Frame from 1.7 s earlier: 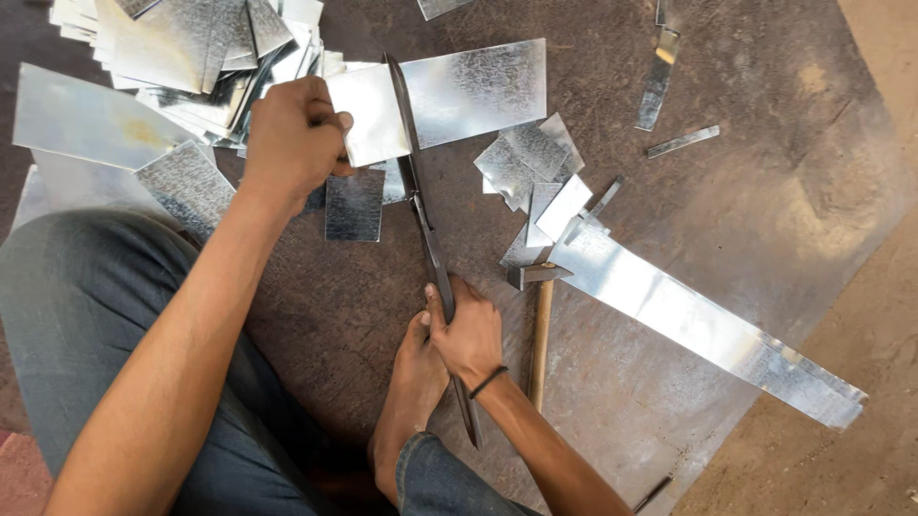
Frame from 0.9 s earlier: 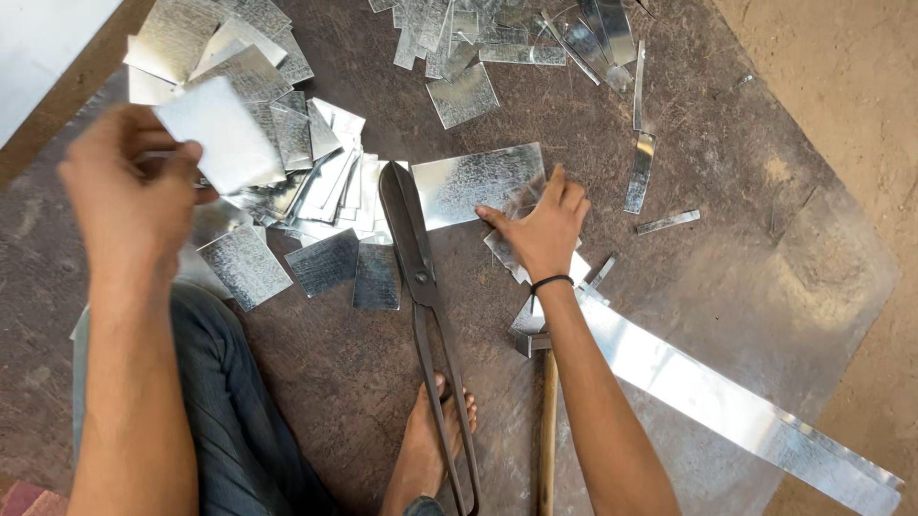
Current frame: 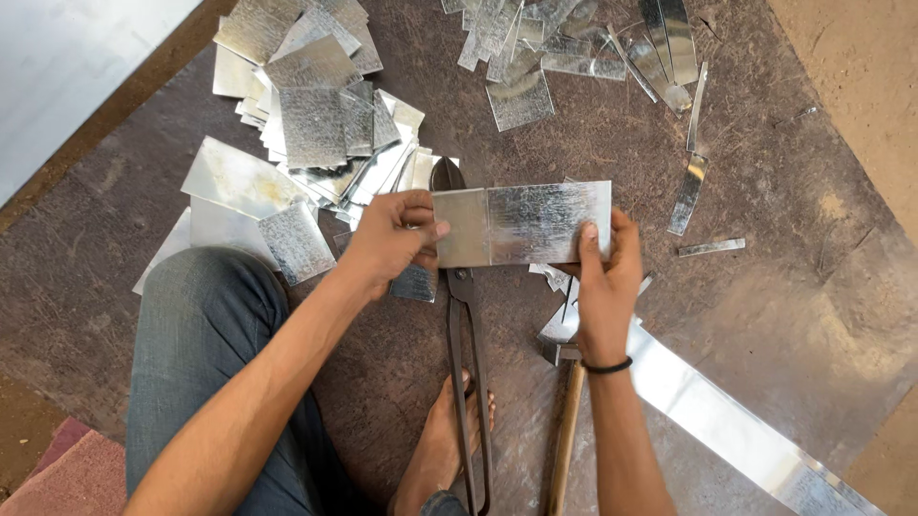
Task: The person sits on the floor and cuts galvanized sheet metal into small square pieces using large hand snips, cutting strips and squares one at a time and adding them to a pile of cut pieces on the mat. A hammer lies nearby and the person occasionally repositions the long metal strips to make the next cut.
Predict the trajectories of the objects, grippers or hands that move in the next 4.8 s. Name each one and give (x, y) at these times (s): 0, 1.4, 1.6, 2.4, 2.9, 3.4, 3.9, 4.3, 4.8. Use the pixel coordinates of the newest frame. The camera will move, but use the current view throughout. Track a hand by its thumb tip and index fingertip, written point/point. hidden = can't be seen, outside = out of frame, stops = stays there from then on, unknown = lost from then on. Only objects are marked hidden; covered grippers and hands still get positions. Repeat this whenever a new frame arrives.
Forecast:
large metal hand snips: (460, 280) (482, 290) (480, 289) (463, 282) (463, 282) (463, 282) (465, 272) (476, 278) (478, 289)
square metal template piece: (460, 228) (452, 200) (448, 202) (304, 137) (438, 210) (465, 237) (370, 122) (434, 163) (445, 202)
short galvanized metal strip: (531, 224) (518, 196) (515, 198) (510, 193) (536, 203) (508, 236) (412, 99) (474, 158) (493, 198)
left hand: (432, 216)/(431, 199) (433, 199)/(428, 176) (430, 202)/(432, 186) (291, 137)/(281, 110) (413, 206)/(403, 181) (447, 236)/(444, 213) (360, 128)/(347, 105) (413, 165)/(411, 151) (429, 206)/(421, 177)
right hand: (592, 230)/(596, 215) (484, 373)/(483, 366) (478, 366)/(484, 368) (523, 254)/(553, 236) (566, 202)/(579, 186) (526, 230)/(538, 213) (446, 378)/(470, 360) (491, 432)/(488, 369) (478, 393)/(490, 350)

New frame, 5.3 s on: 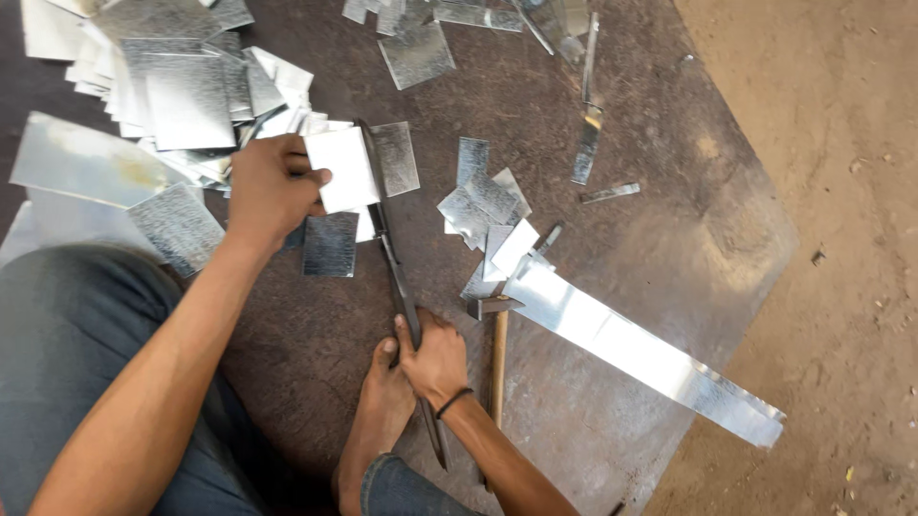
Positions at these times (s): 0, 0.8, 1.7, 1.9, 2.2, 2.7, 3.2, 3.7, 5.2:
large metal hand snips: (387, 251) (365, 250) (365, 250) (365, 250) (365, 250) (365, 250) (392, 235) (396, 237) (375, 241)
square metal template piece: (341, 169) (136, 59) (392, 199) (385, 201) (390, 208) (277, 100) (315, 115) (354, 154) (130, 74)
short galvanized metal strip: (393, 158) (396, 165) (414, 196) (405, 197) (409, 204) (294, 87) (332, 110) (370, 150) hidden
left hand: (325, 173)/(324, 155) (113, 77)/(84, 49) (373, 201)/(374, 198) (374, 207)/(376, 202) (374, 211)/(373, 202) (276, 125)/(251, 88) (292, 125)/(272, 83) (337, 160)/(334, 133) (111, 68)/(115, 79)
right hand: (400, 317)/(411, 319) (389, 205)/(381, 113) (429, 222)/(416, 205) (407, 240)/(419, 206) (402, 251)/(423, 206) (377, 333)/(409, 305) (415, 370)/(422, 325) (426, 377)/(422, 326) (532, 320)/(560, 268)

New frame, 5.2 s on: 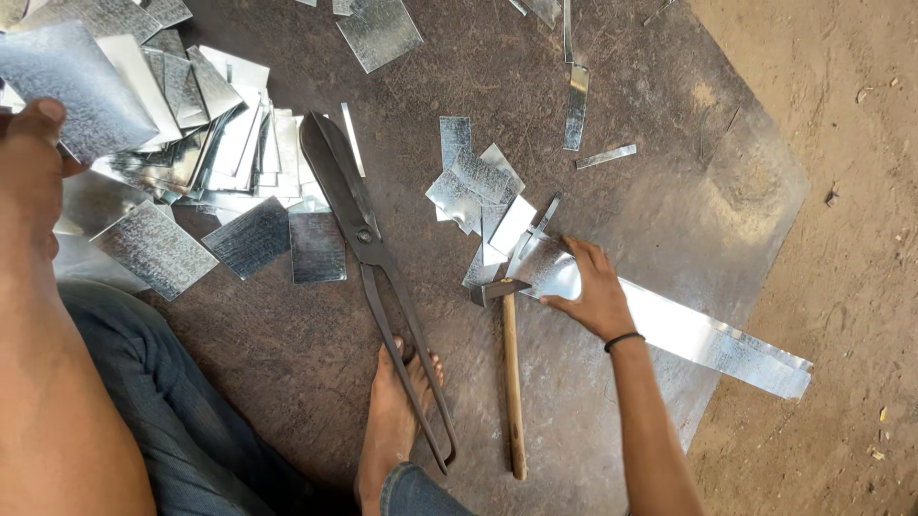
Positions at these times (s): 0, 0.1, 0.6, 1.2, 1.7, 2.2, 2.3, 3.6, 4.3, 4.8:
square metal template piece: (75, 89) (75, 86) (83, 85) (104, 96) (80, 86) (70, 60) (73, 57) (327, 203) (304, 87) (324, 150)
long galvanized metal strip: (663, 322) (665, 323) (675, 325) (667, 218) (685, 141) (688, 130) (688, 127) (594, 164) (588, 99) (579, 107)
long galvanized metal strip: hidden hidden hidden (675, 225) (695, 148) (681, 147) (650, 149) stops
left hand: (51, 84)/(60, 97) (48, 86)/(68, 95) (63, 86)/(67, 95) (378, 329)/(417, 341) (392, 333)/(414, 339) (87, 109)/(71, 83) (86, 101)/(67, 73) (307, 190)/(293, 160) (291, 87)/(279, 60) (306, 160)/(297, 133)
right hand: (541, 299)/(564, 241) (547, 309)/(565, 246) (603, 235)/(588, 261) (484, 220)/(497, 245) (507, 130)/(516, 143) (523, 136)/(533, 125) (519, 132)/(529, 123) (366, 336)/(396, 299) (409, 370)/(398, 322) (413, 367)/(399, 325)

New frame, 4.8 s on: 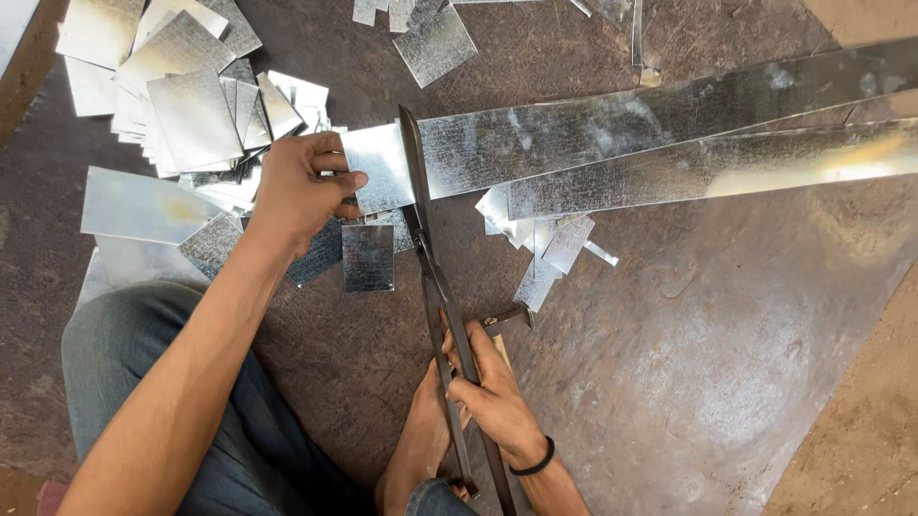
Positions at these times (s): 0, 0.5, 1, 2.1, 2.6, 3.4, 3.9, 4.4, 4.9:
wooden-handled hammer: (505, 361) (505, 361) (505, 361) (624, 364) (639, 398) stops
square metal template piece: (377, 168) (379, 170) (373, 173) (214, 69) (188, 125) (352, 226) (366, 223) (352, 106) (367, 144)
long galvanized metal strip: (645, 118) (643, 118) (640, 120) (662, 110) (642, 112) (632, 143) (648, 139) (645, 78) (644, 94)
left hand: (359, 178)/(353, 152) (362, 179)/(359, 158) (359, 180)/(356, 159) (199, 87)/(178, 56) (164, 140)/(144, 109) (333, 241)/(333, 227) (340, 215)/(336, 193) (327, 109)/(326, 79) (348, 144)/(345, 122)
right hand: (454, 387)/(443, 343) (435, 340)/(440, 316) (425, 325)/(437, 340) (604, 344)/(632, 336) (437, 197)/(447, 109) (420, 321)/(446, 273) (422, 356)/(436, 340) (479, 441)/(463, 367) (465, 407)/(451, 340)

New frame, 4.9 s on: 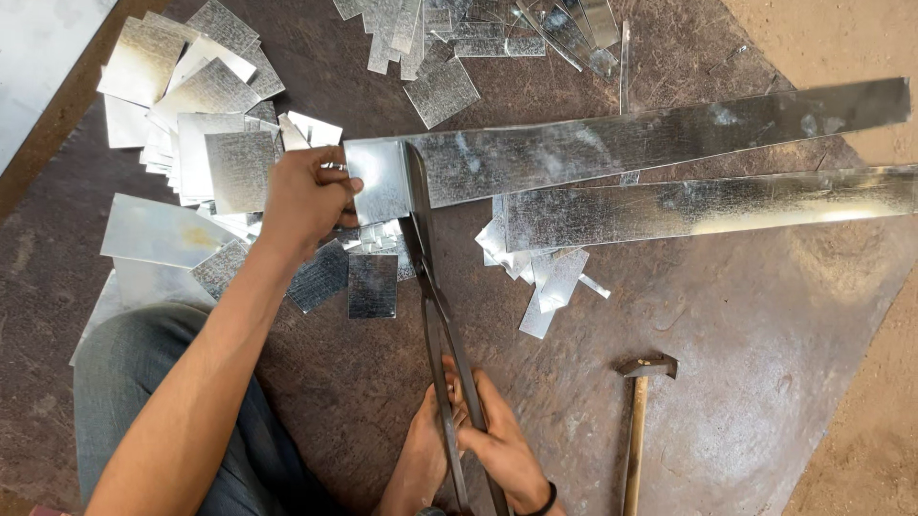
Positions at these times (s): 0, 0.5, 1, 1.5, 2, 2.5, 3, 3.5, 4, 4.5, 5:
large metal hand snips: (427, 284) (426, 274) (420, 267) (406, 271) (406, 271) (406, 271) (406, 271) (409, 265) (431, 285) (427, 272) (424, 259)
square metal template piece: (376, 181) (382, 191) (378, 186) (191, 166) (323, 273) (364, 271) (363, 272) (349, 166) (366, 149) (380, 175) (380, 175)
long galvanized metal strip: (631, 142) (635, 146) (627, 147) (651, 141) (603, 181) (608, 180) (608, 180) (603, 133) (614, 121) (616, 132) (616, 131)
left hand: (358, 180)/(356, 160) (363, 194)/(361, 176) (348, 190)/(350, 176) (157, 175)/(148, 152) (312, 270)/(311, 256) (344, 278)/(346, 267) (344, 281)/(345, 271) (332, 173)/(321, 143) (352, 155)/(351, 135) (363, 182)/(357, 163) (362, 180)/(359, 169)
right hand: (462, 437)/(449, 369) (440, 375)/(438, 363) (424, 355)/(440, 365) (440, 222)/(452, 155) (387, 313)/(391, 269) (385, 307)/(388, 282) (381, 310)/(387, 280) (429, 383)/(439, 362) (467, 433)/(453, 367) (457, 412)/(448, 344) (454, 402)/(449, 350)

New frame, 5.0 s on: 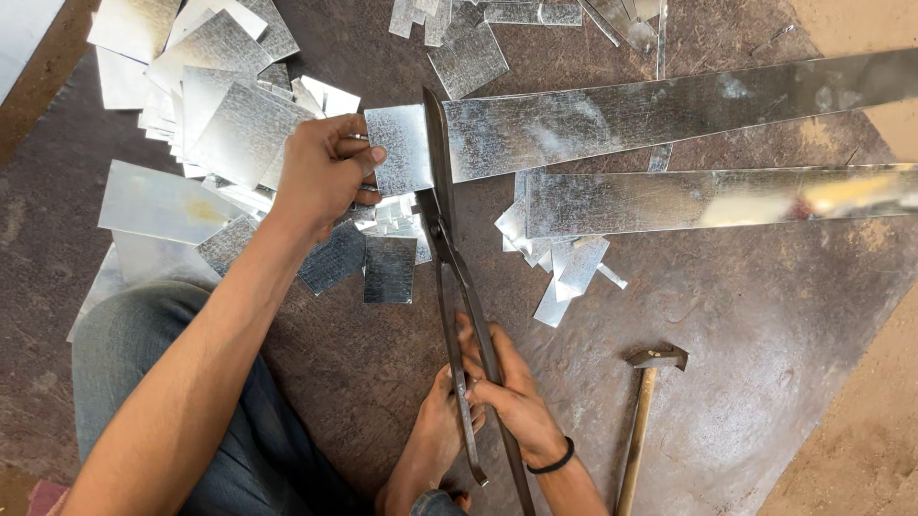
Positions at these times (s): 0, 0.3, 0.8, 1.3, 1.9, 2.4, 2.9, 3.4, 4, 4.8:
large metal hand snips: (442, 241) (437, 241) (437, 241) (416, 236) (416, 236) (416, 236) (421, 262) (441, 261) (440, 247) (438, 251)
square metal template piece: (399, 149) (394, 150) (392, 151) (210, 129) (334, 254) (368, 253) (361, 223) (370, 88) (391, 152) (394, 157)
long galvanized metal strip: (653, 113) (653, 113) (649, 112) (679, 104) (618, 151) (624, 149) (624, 135) (635, 85) (644, 114) (641, 115)
left hand: (379, 154)/(376, 141) (378, 155)/(379, 142) (367, 150)/(361, 152) (179, 132)/(161, 106) (323, 251)/(320, 239) (351, 262)/(352, 248) (343, 214)/(331, 186) (351, 99)/(350, 85) (375, 163)/(369, 145) (375, 166)/(374, 159)
right hand: (469, 390)/(463, 336) (456, 344)/(444, 346) (445, 334)/(453, 340) (465, 192)/(483, 121) (400, 292)/(406, 238) (392, 292)/(394, 257) (414, 344)/(454, 305) (476, 425)/(470, 366) (484, 409)/(472, 361) (454, 345)/(458, 349)

